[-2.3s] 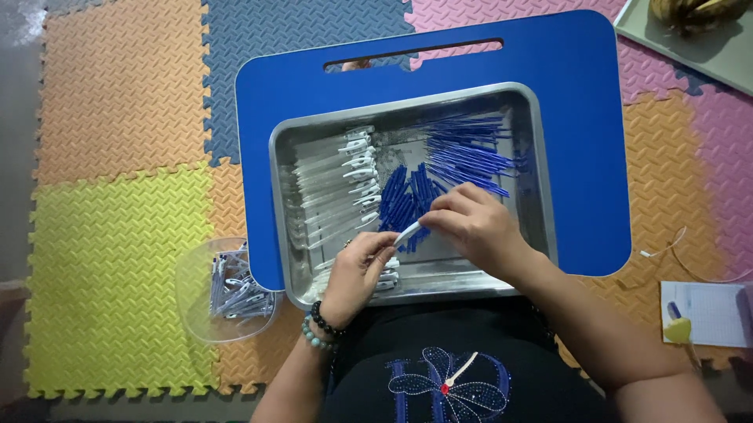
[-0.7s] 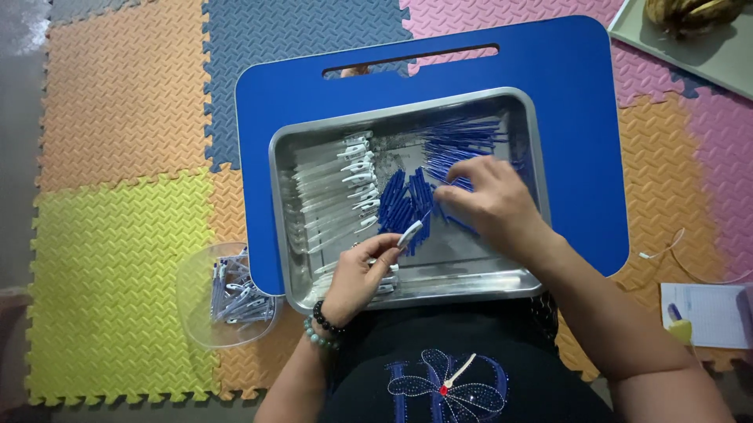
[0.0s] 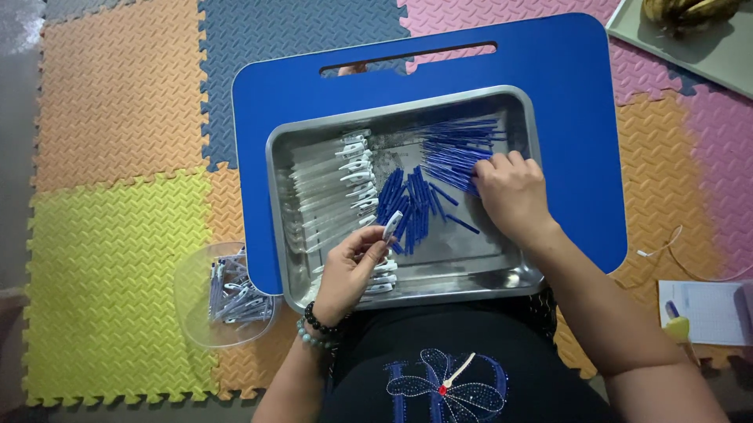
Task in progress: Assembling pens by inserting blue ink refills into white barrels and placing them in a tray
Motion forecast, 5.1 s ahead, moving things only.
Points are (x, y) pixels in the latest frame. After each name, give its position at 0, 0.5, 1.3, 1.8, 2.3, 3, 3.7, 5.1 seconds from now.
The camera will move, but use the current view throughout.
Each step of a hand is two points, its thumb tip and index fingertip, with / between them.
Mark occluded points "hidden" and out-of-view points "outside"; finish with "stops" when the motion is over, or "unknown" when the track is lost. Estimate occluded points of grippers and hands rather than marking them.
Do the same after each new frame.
left hand: (384, 242)/(389, 229) (385, 243)/(387, 228) (395, 247)/(398, 233) (396, 250)/(402, 235) (397, 249)/(401, 236) (397, 250)/(398, 237) (394, 250)/(394, 238) (210, 258)/(201, 251)
right hand: (480, 179)/(483, 174) (460, 195)/(464, 182) (425, 247)/(397, 210) (427, 211)/(417, 190) (424, 206)/(421, 185) (425, 197)/(421, 187) (417, 212)/(417, 218) (406, 152)/(412, 153)

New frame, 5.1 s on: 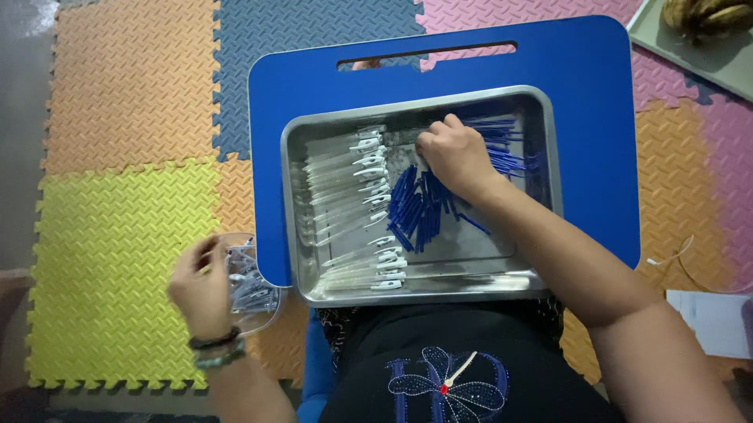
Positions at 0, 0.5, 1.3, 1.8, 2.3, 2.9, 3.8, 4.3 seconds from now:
clear pen barrel with white clip: hidden hidden (376, 219) (411, 191) (417, 220) (401, 231) stops
thin blue ink refill: hidden hidden hidden hidden hidden (470, 185) (445, 205) hidden
left hand: (223, 245)/(214, 238) (370, 266)/(373, 257) (369, 233)/(375, 220) (405, 200)/(415, 188) (412, 229)/(424, 218) (399, 236)/(408, 223) (398, 237)/(402, 219) (402, 237)/(409, 217)
right hand: (423, 149)/(429, 149) (445, 168)/(444, 161) (465, 189)/(454, 176) (444, 193)/(436, 182) (448, 199)/(443, 199) (486, 200)/(493, 195) (473, 200)/(470, 196) (487, 140)/(483, 137)

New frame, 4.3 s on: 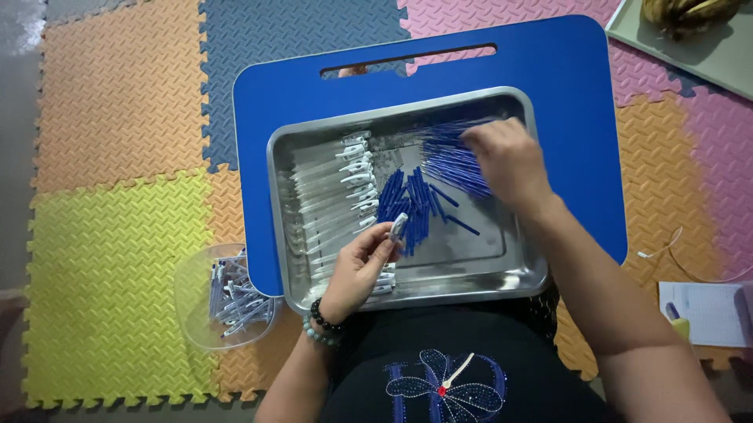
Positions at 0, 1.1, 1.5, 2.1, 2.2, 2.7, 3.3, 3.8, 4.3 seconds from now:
clear pen barrel with white clip: (394, 233) (399, 236) (401, 237) (401, 215) (403, 196) (412, 213) (406, 226) stops
blue pen plunger: hidden (424, 188) (421, 199) (418, 182) (417, 161) (431, 167) (425, 192) (421, 204) hidden
left hand: (390, 242)/(397, 222) (394, 247)/(400, 225) (396, 248)/(401, 227) (398, 230)/(402, 211) (403, 213)/(406, 195) (410, 237)/(411, 219) (401, 246)/(404, 234) (399, 248)/(401, 232) (398, 251)/(402, 236)
right hand: (470, 142)/(466, 139) (421, 206)/(420, 167) (423, 202)/(424, 177) (428, 165)/(421, 159) (419, 145)/(414, 135) (426, 179)/(421, 150) (432, 179)/(424, 178) (424, 197)/(418, 202) (422, 206)/(413, 206)

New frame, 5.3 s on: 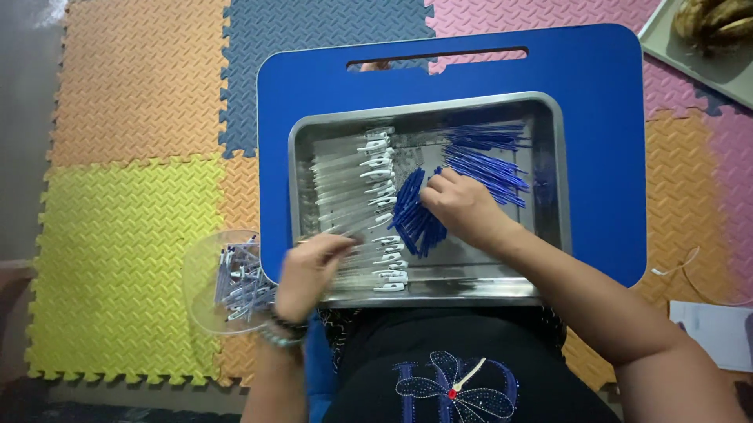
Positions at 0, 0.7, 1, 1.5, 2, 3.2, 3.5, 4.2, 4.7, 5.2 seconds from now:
clear pen barrel with white clip: hidden (409, 239) (409, 239) (403, 235) (400, 232) (399, 225) (398, 224) (417, 235) stops
thin blue ink refill: hidden hidden hidden (472, 185) (445, 212) hidden hidden hidden hidden hidden
blue pen plunger: hidden hidden hidden hidden hidden hidden (439, 195) (440, 209) (436, 215) hidden
left hand: (346, 256)/(357, 244) (410, 255)/(410, 239) (410, 255)/(410, 239) (406, 248)/(404, 231) (399, 245)/(399, 227) (400, 241)/(397, 223) (396, 239)/(394, 220) (411, 248)/(416, 229) (407, 249)/(411, 235) (407, 249)/(411, 236)
right hand: (424, 197)/(430, 200) (426, 224)/(425, 212) (434, 229)/(427, 223) (489, 200)/(497, 198) (477, 211)/(477, 205) (483, 150)/(487, 143) (459, 197)/(458, 188) (449, 203)/(445, 191) (442, 212)/(438, 214) (436, 216)/(439, 218)

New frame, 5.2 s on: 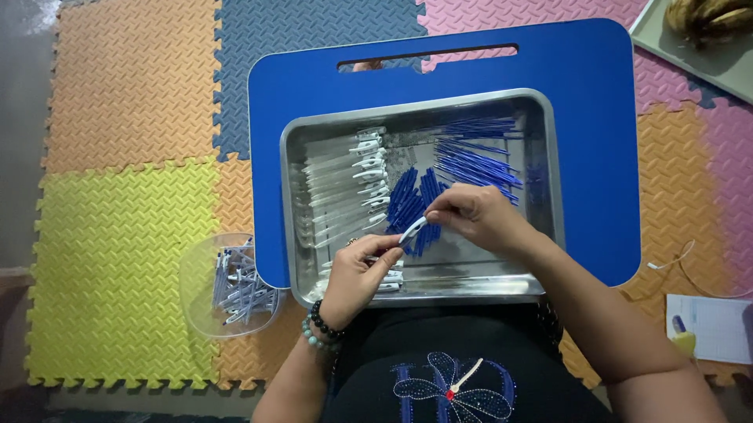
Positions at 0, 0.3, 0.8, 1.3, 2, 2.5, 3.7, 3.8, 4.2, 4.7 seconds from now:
clear pen barrel with white clip: (407, 235) (407, 235) (410, 236) (411, 236) (296, 288) (210, 327) stops
clear pen barrel with white clip: hidden hidden hidden hidden hidden hidden (402, 238) (397, 235) (393, 226) (391, 223)
left hand: (401, 249)/(405, 237) (404, 251)/(408, 238) (405, 250)/(409, 237) (406, 251)/(408, 237) (234, 245)/(231, 238) (364, 268)/(365, 253) (403, 249)/(403, 235) (402, 246)/(402, 231) (397, 239)/(394, 224) (394, 236)/(390, 219)
right hand: (429, 216)/(432, 218) (426, 209)/(433, 221) (428, 206)/(438, 227) (426, 207)/(443, 232) (433, 147)/(438, 143) (429, 137)/(431, 143) (434, 216)/(426, 208) (471, 176)/(465, 170) (491, 167)/(499, 163) (471, 188)/(467, 184)

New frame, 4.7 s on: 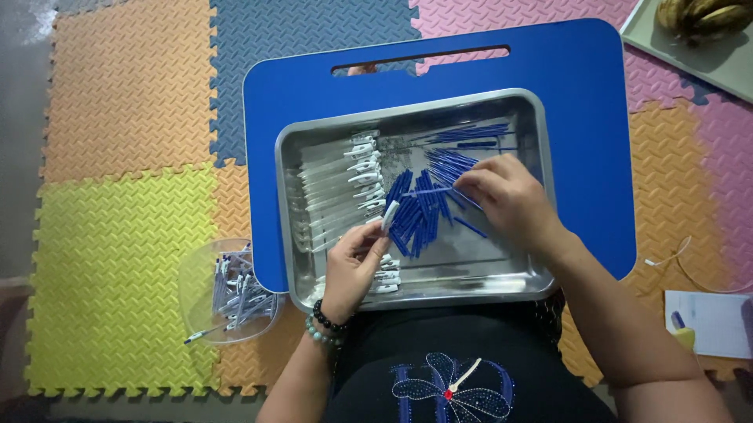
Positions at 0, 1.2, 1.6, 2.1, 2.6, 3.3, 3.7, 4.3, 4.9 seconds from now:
clear pen barrel with white clip: (386, 224) (399, 193) (398, 193) (412, 201) (418, 205) (415, 202) (419, 207) (420, 201) (418, 198)
blue pen plunger: hidden hidden hidden (438, 154) (432, 168) (424, 177) (434, 172) stops
left hand: (389, 237)/(385, 220) (406, 213)/(390, 174) (407, 218)/(386, 171) (418, 221)/(412, 186) (420, 224)/(417, 194) (418, 221)/(415, 191) (418, 224)/(419, 196) (420, 221)/(420, 202) (418, 217)/(417, 196)
right hand: (464, 188)/(461, 184) (469, 144)/(470, 135) (469, 151)/(471, 141) (434, 166)/(433, 140) (436, 164)/(435, 143) (429, 179)/(424, 173) (432, 171)/(430, 151) (433, 165)/(433, 154) (435, 164)/(429, 168)

